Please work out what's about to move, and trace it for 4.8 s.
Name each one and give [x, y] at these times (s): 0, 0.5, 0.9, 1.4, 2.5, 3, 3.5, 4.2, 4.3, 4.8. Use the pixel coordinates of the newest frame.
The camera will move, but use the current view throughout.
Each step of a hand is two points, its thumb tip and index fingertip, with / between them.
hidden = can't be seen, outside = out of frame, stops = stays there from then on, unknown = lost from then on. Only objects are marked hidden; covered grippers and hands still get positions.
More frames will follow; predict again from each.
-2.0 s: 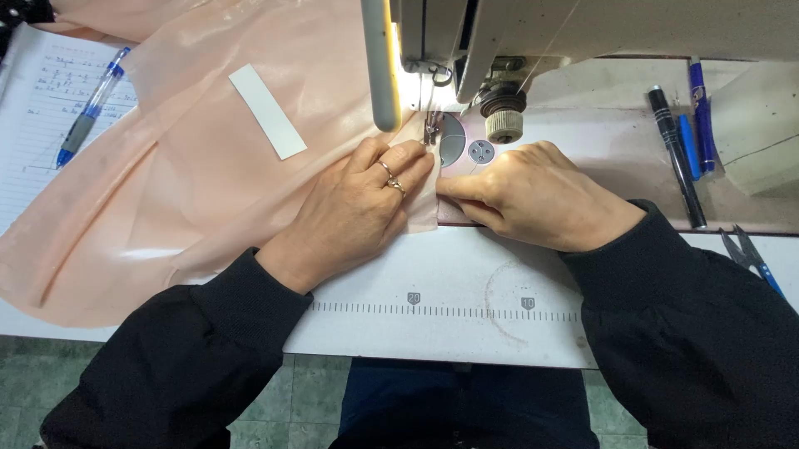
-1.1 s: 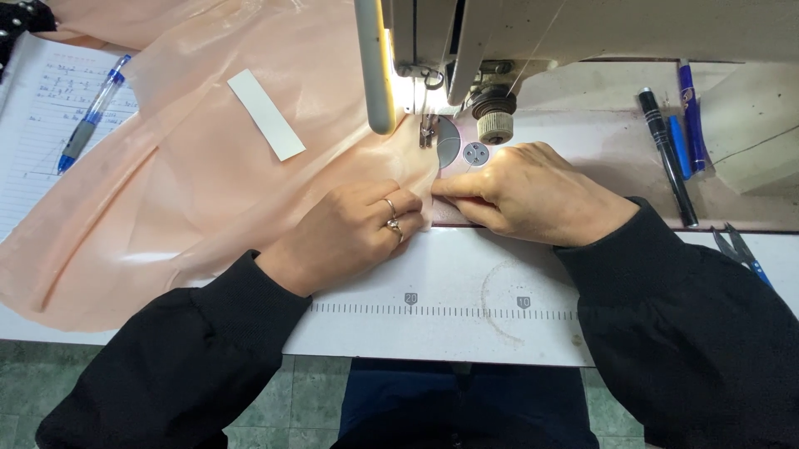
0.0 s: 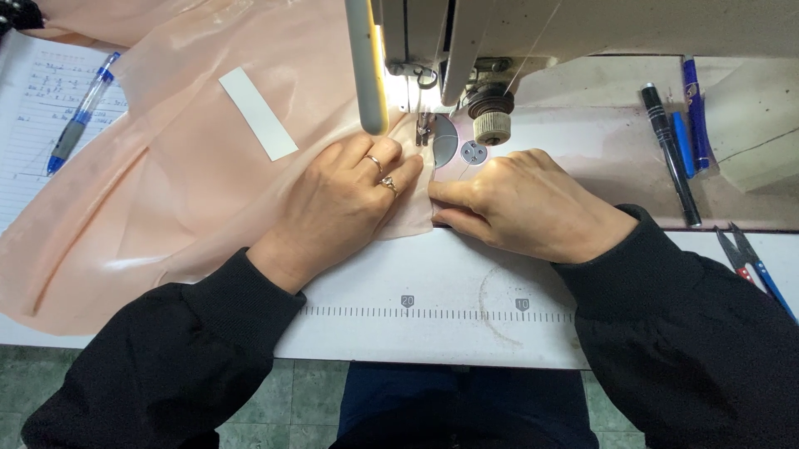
left hand: [400, 174]/[413, 159] [405, 182]/[421, 169] [402, 181]/[425, 169] [407, 187]/[426, 168] [402, 181]/[417, 173] [404, 188]/[419, 165] [410, 193]/[418, 166] [396, 187]/[418, 164] [400, 192]/[418, 164] [387, 205]/[416, 162]
right hand: [442, 214]/[452, 205] [445, 213]/[441, 200] [446, 213]/[433, 201] [444, 217]/[437, 207] [469, 169]/[470, 205] [449, 178]/[445, 202] [445, 178]/[430, 194] [431, 183]/[453, 205] [438, 180]/[453, 208] [445, 178]/[443, 203]

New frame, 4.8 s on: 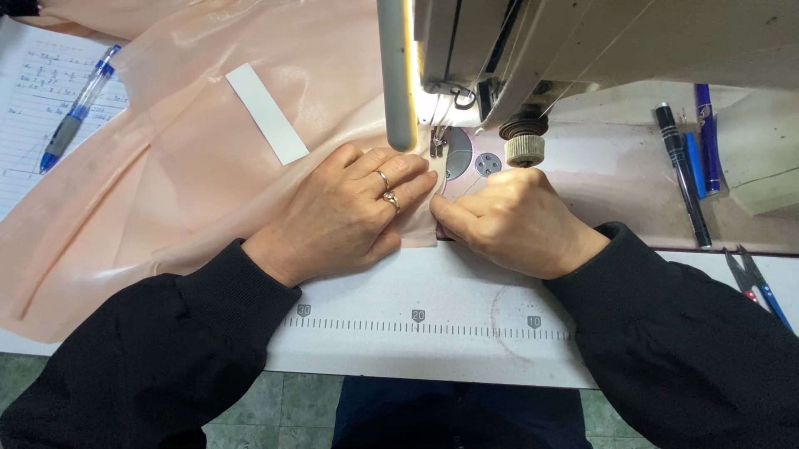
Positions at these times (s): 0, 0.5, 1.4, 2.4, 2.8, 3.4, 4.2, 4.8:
left hand: [401, 217]/[433, 174] [401, 219]/[435, 174] [411, 209]/[430, 183] [414, 212]/[434, 181] [417, 209]/[428, 186] [422, 213]/[449, 188] [420, 204]/[427, 182] [422, 203]/[420, 184]
right hand: [462, 192]/[459, 217] [453, 190]/[445, 211] [480, 198]/[461, 202] [459, 210]/[449, 212] [467, 197]/[442, 173] [450, 215]/[466, 221] [466, 162]/[465, 184] [479, 163]/[454, 182]

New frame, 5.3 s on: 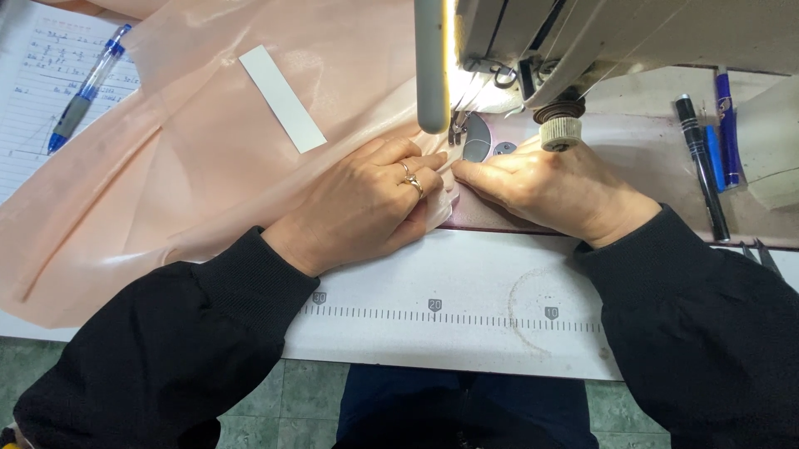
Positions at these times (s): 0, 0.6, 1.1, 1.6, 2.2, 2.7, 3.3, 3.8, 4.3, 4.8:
left hand: [441, 191]/[439, 173] [440, 191]/[446, 164] [443, 192]/[432, 184] [443, 189]/[441, 173] [442, 196]/[448, 177] [442, 197]/[448, 176] [432, 169]/[424, 175] [437, 166]/[416, 189] [438, 168]/[424, 185] [437, 170]/[426, 184]
right hand: [492, 156]/[465, 168] [483, 162]/[459, 167] [463, 186]/[456, 172] [467, 175]/[465, 176] [490, 185]/[469, 166] [477, 198]/[456, 181] [487, 201]/[470, 195] [481, 201]/[473, 198] [480, 202]/[486, 203] [482, 200]/[485, 203]

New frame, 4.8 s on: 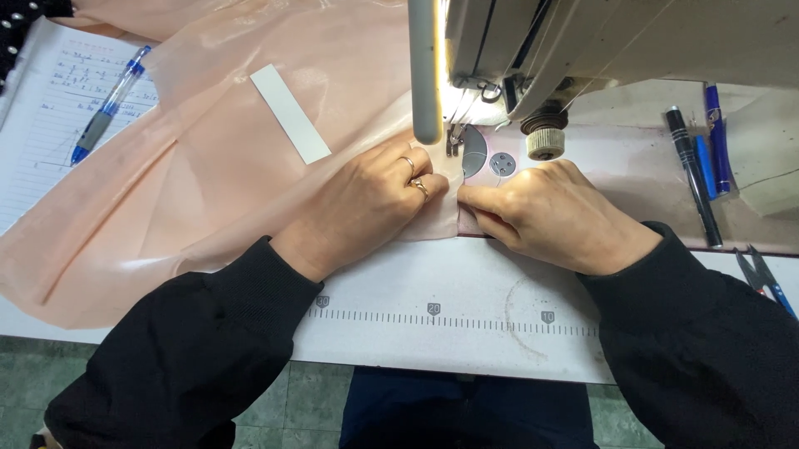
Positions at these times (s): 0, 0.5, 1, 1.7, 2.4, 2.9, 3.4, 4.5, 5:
left hand: [435, 180]/[424, 192] [428, 171]/[414, 190] [430, 169]/[414, 186] [440, 187]/[437, 184] [444, 212]/[450, 187] [443, 216]/[440, 200] [434, 208]/[437, 194] [370, 132]/[365, 143] [350, 157]/[317, 130]
right hand: [478, 208]/[482, 211] [475, 209]/[461, 202] [478, 208]/[461, 201] [482, 207]/[461, 196] [468, 210]/[456, 198] [491, 183]/[462, 170] [482, 200]/[450, 185] [471, 210]/[451, 190] [473, 209]/[453, 189]

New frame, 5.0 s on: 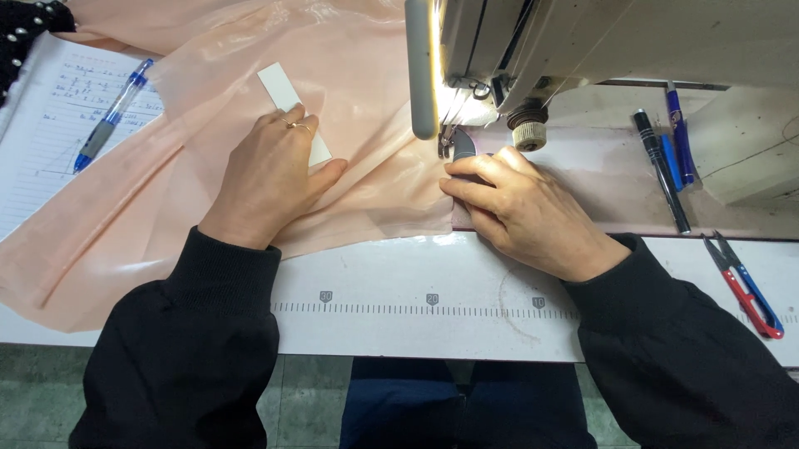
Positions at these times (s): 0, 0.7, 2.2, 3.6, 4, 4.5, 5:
white card strip: [296, 116] [375, 174] [433, 180] stops
left hand: [343, 162]/[311, 138] [388, 197]/[401, 174] [453, 215]/[448, 214] [426, 195]/[423, 206] [433, 188]/[421, 201] [431, 183]/[419, 201] [434, 179]/[421, 199]
right hand: [461, 206]/[442, 188] [470, 204]/[445, 191] [463, 208]/[446, 190] [477, 200]/[443, 187] [475, 198]/[443, 185] stops

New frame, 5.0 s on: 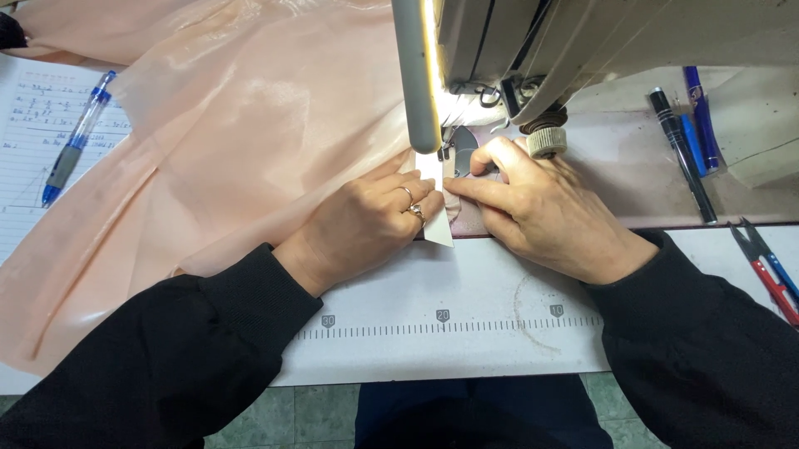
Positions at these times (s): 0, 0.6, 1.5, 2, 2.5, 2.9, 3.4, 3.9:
white card strip: [432, 192] [434, 186] [436, 187] [436, 183] [434, 177] [432, 174] [433, 169] [327, 148]
left hand: [436, 186]/[423, 208] [441, 180]/[418, 205] [437, 183]/[426, 201] [442, 176]/[419, 201] [446, 173]/[422, 193] [449, 184]/[420, 192] [439, 179]/[421, 193] [351, 194]/[326, 155]
right hand: [476, 200]/[452, 182] [494, 185]/[451, 172] [481, 196]/[452, 178] [484, 185]/[455, 174] [481, 183]/[452, 171] [480, 182]/[451, 168] stops

